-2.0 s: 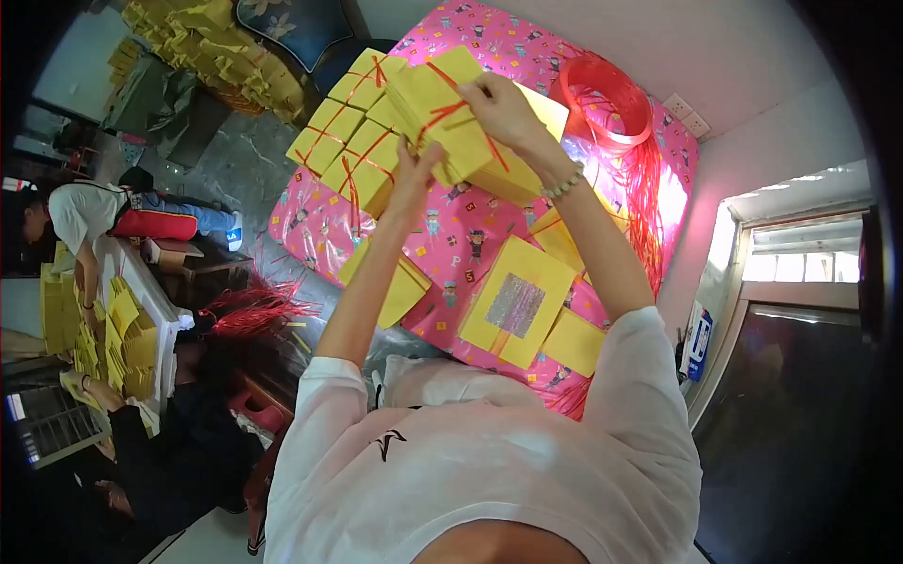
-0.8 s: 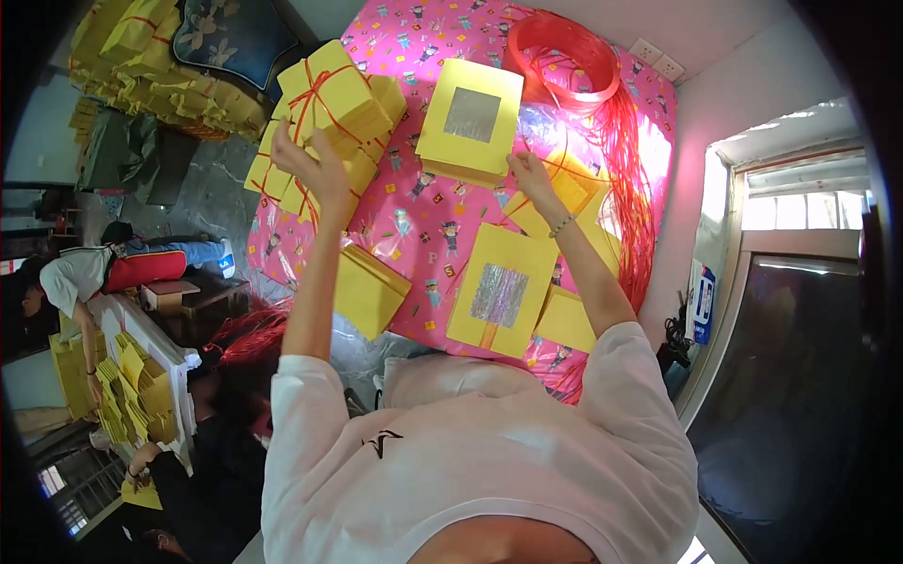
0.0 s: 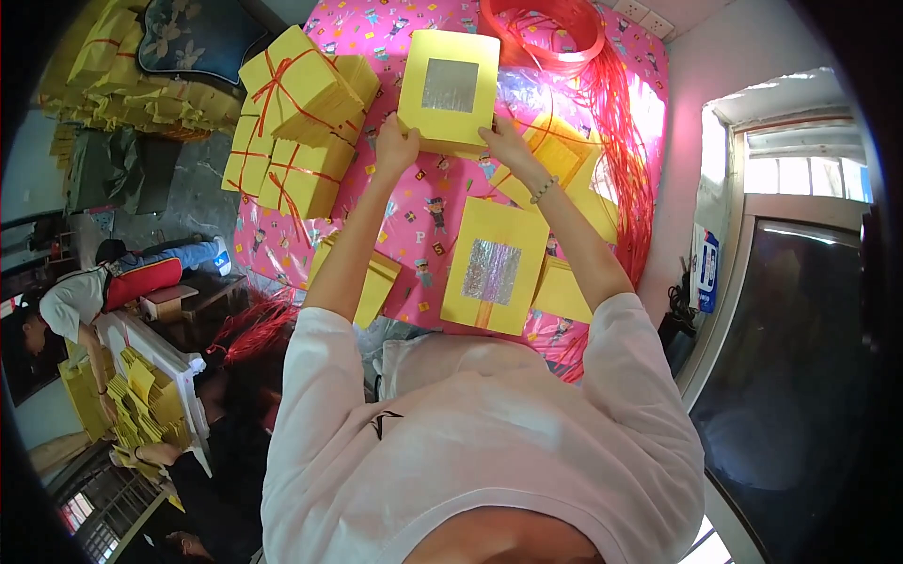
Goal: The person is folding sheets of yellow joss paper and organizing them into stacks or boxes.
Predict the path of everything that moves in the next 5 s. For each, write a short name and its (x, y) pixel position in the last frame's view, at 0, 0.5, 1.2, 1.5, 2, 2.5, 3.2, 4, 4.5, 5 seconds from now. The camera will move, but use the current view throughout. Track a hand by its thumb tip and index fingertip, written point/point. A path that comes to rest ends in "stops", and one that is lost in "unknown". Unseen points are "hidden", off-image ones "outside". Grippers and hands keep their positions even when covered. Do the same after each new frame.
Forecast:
thick yellow joss paper stack with plain silver foil: (449, 92) (453, 92) (452, 92) (452, 94) (451, 105) (493, 190) (498, 283) (509, 291) (511, 305) (511, 308)
left hand: (417, 127)/(402, 115) (402, 97)/(418, 108) (402, 97)/(418, 106) (400, 97)/(418, 105) (393, 106)/(418, 111) (399, 174)/(442, 176) (451, 279)/(460, 267) (455, 272)/(464, 263) stops
right hand: (479, 128)/(480, 119) (480, 108)/(472, 117) (483, 111)/(475, 119) (487, 104)/(478, 113) (489, 107)/(477, 113) (534, 218)/(524, 204) (523, 297)/(521, 275) (536, 303)/(539, 274) (532, 353)/(538, 327) (537, 338)/(540, 331)

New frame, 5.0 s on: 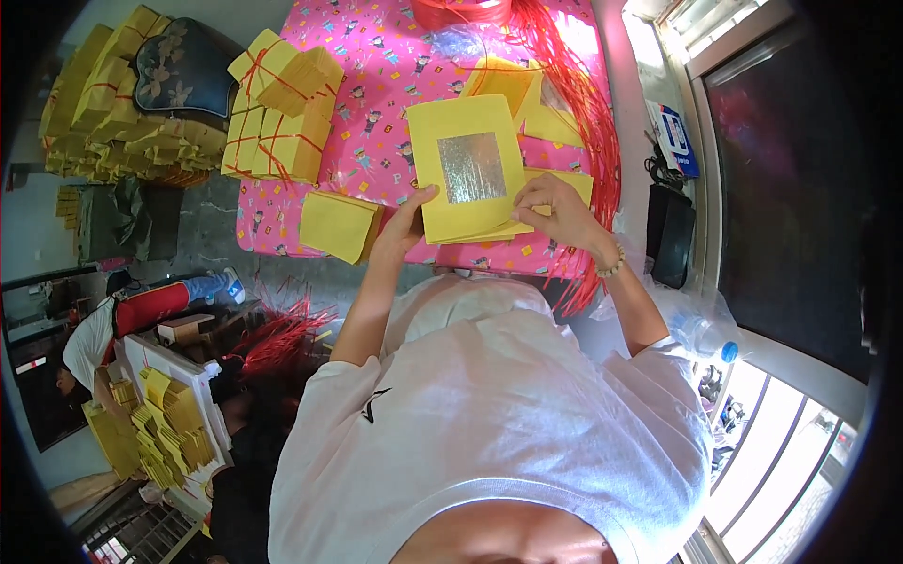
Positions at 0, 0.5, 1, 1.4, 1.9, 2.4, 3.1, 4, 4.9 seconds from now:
thick yellow joss paper stack with plain silver foil: (470, 169) (470, 166) (456, 154) (401, 136) (375, 167) (338, 181) (335, 180) (392, 161) (464, 185)
yellow joss paper stack with orange-striped foil: (486, 230) (486, 230) (486, 230) (482, 185) (476, 185) (461, 184) (450, 182) (539, 84) (544, 132)
left hand: (432, 187)/(445, 185) (431, 184)/(443, 184) (413, 162)/(432, 164) (346, 164)/(369, 155) (317, 204)/(339, 183) (284, 231)/(306, 201) (292, 219)/(311, 193) (334, 201)/(360, 179) (437, 196)/(449, 197)
right hand: (517, 217)/(519, 212) (517, 205)/(522, 208) (554, 184)/(546, 186) (499, 201)/(498, 206) (475, 208)/(487, 206) (471, 206)/(470, 207) (458, 201)/(458, 202) (552, 103)/(577, 94) (578, 153)/(572, 149)

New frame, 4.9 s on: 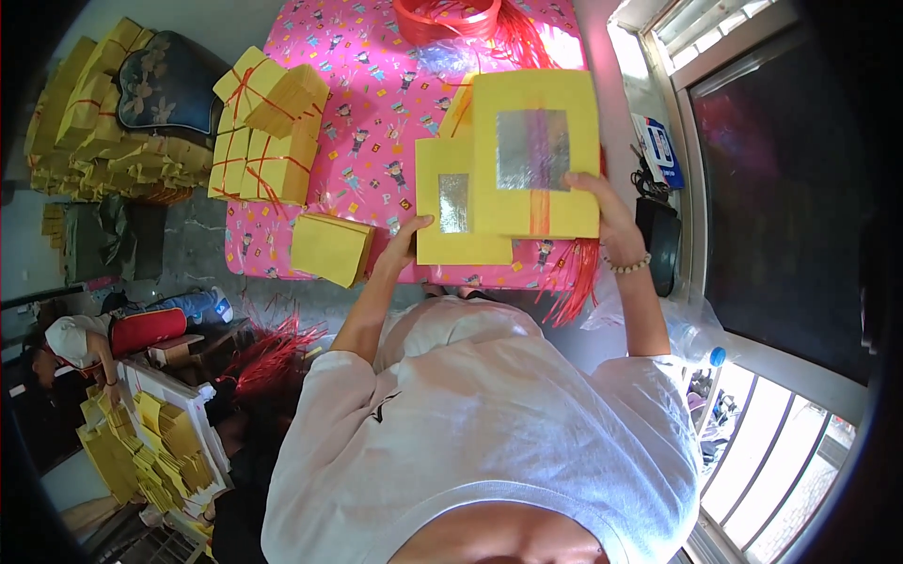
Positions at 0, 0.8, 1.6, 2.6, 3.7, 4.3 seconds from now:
yellow joss paper stack with orange-striped foil: (535, 152) (468, 191) (467, 198) (446, 192) stops
small batch of yellow joss paper sheets: hidden hidden hidden (465, 193) (482, 184) (489, 182)
left hand: (427, 215)/(438, 215) (411, 207)/(427, 205) (443, 215)/(431, 190) (460, 256)/(457, 251) (453, 220)/(464, 201) (458, 217)/(452, 175)
right hand: (569, 175)/(563, 169) (503, 211)/(498, 204) (508, 217)/(514, 194) (504, 253)/(505, 247) (515, 214)/(540, 176) (473, 229)/(488, 182)

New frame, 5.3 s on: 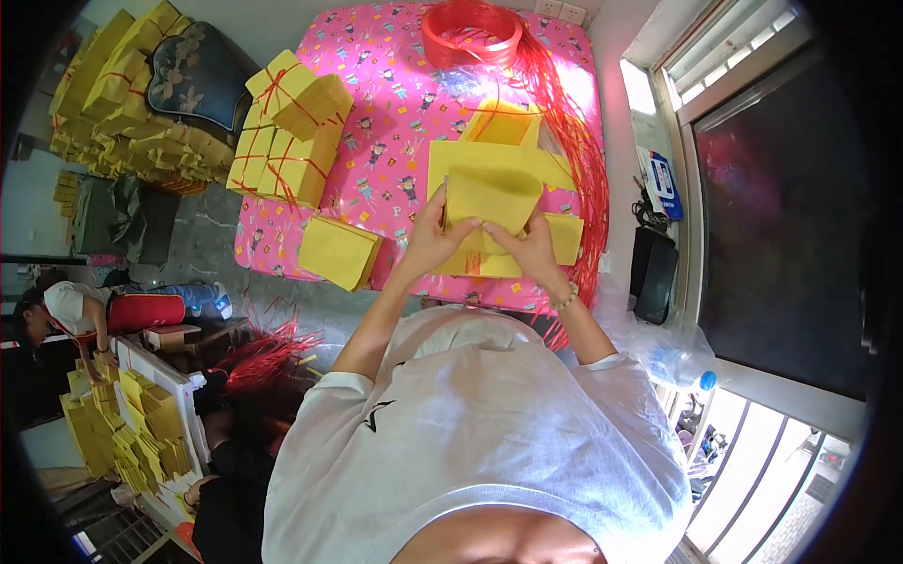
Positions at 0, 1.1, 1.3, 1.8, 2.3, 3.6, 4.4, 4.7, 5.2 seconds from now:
small batch of yellow joss paper sheets: (490, 206) (495, 199) (501, 202) (498, 208) (498, 217) (505, 219) (572, 232) (551, 241) (541, 237)
left hand: (477, 221)/(470, 184) (480, 199)/(479, 170) (485, 199)/(482, 171) (479, 200)/(479, 173) (480, 205)/(481, 178) (481, 205)/(477, 178) (490, 208)/(483, 186) (478, 230)/(477, 210) (466, 245)/(466, 233)
right hand: (489, 226)/(495, 200) (496, 216)/(505, 181) (508, 204)/(509, 187) (531, 178)/(522, 178) (534, 186)/(525, 201) (521, 251)/(513, 248) (594, 249)/(594, 244) (571, 255)/(573, 252) (563, 249)/(570, 247)

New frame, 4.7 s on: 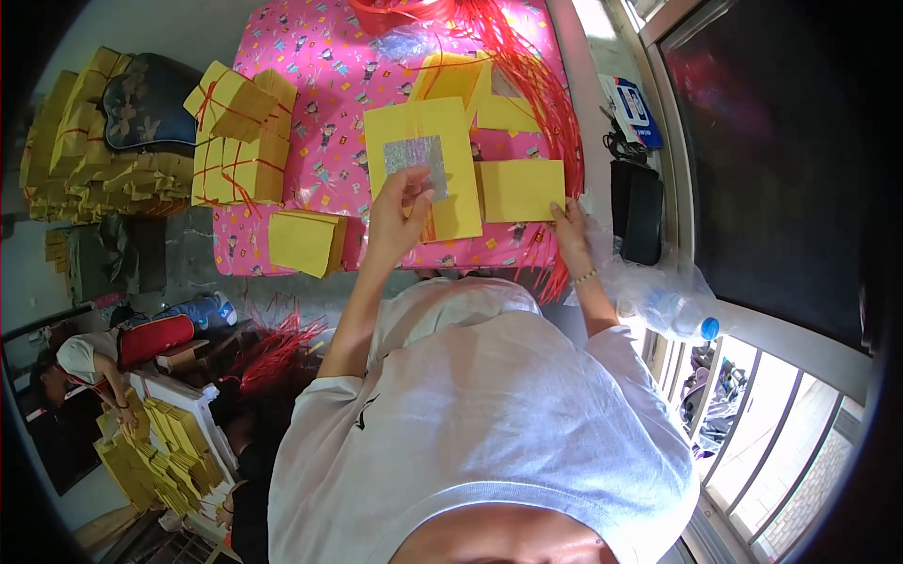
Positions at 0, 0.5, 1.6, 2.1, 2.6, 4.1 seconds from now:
small batch of yellow joss paper sheets: (522, 190) (510, 187) (479, 181) stops
left hand: (429, 194)/(424, 173) (420, 212)/(419, 199) (419, 244)/(420, 221) (422, 240)/(416, 234) (422, 235)/(416, 233) (416, 219)/(423, 198)
right hand: (549, 201)/(551, 198) (540, 196)/(549, 192) (471, 237)/(475, 211) (469, 239)/(472, 220) (468, 237)/(471, 219) (455, 206)/(458, 187)

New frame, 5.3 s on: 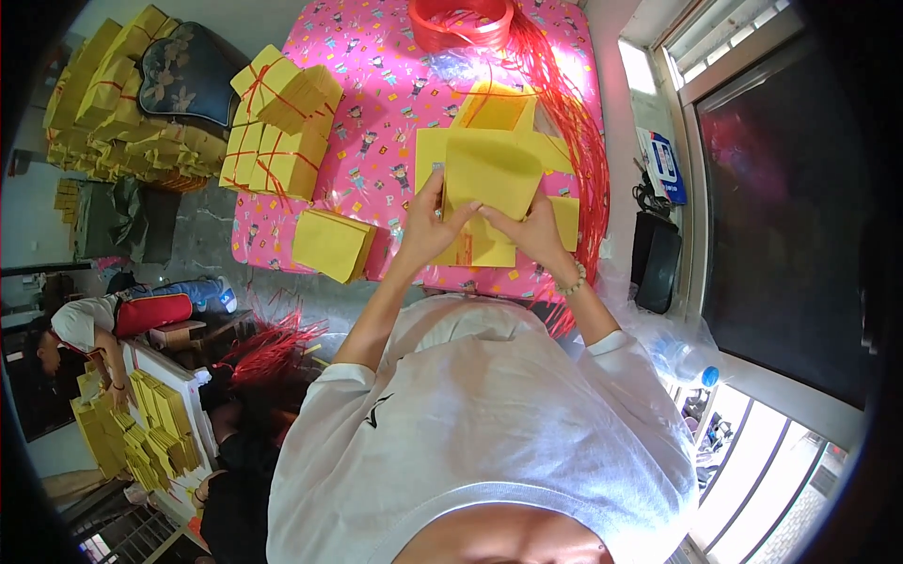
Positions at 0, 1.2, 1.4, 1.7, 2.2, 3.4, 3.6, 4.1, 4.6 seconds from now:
small batch of yellow joss paper sheets: (490, 183) (495, 193) (495, 196) (485, 198) (480, 205) (467, 194) (462, 191) (485, 224) (534, 191)
left hand: (476, 204)/(466, 168) (480, 186)/(476, 158) (477, 192)/(473, 162) (469, 189)/(465, 161) (463, 188)/(464, 163) (452, 181)/(454, 163) (446, 176)/(447, 161) (470, 206)/(471, 187) (460, 179)/(453, 161)
right hand: (484, 212)/(491, 181) (499, 198)/(508, 166) (504, 196)/(508, 171) (509, 182)/(501, 174) (524, 162)/(515, 170) (494, 228)/(491, 231) (495, 238)/(494, 245) (532, 202)/(524, 206) (583, 213)/(577, 210)

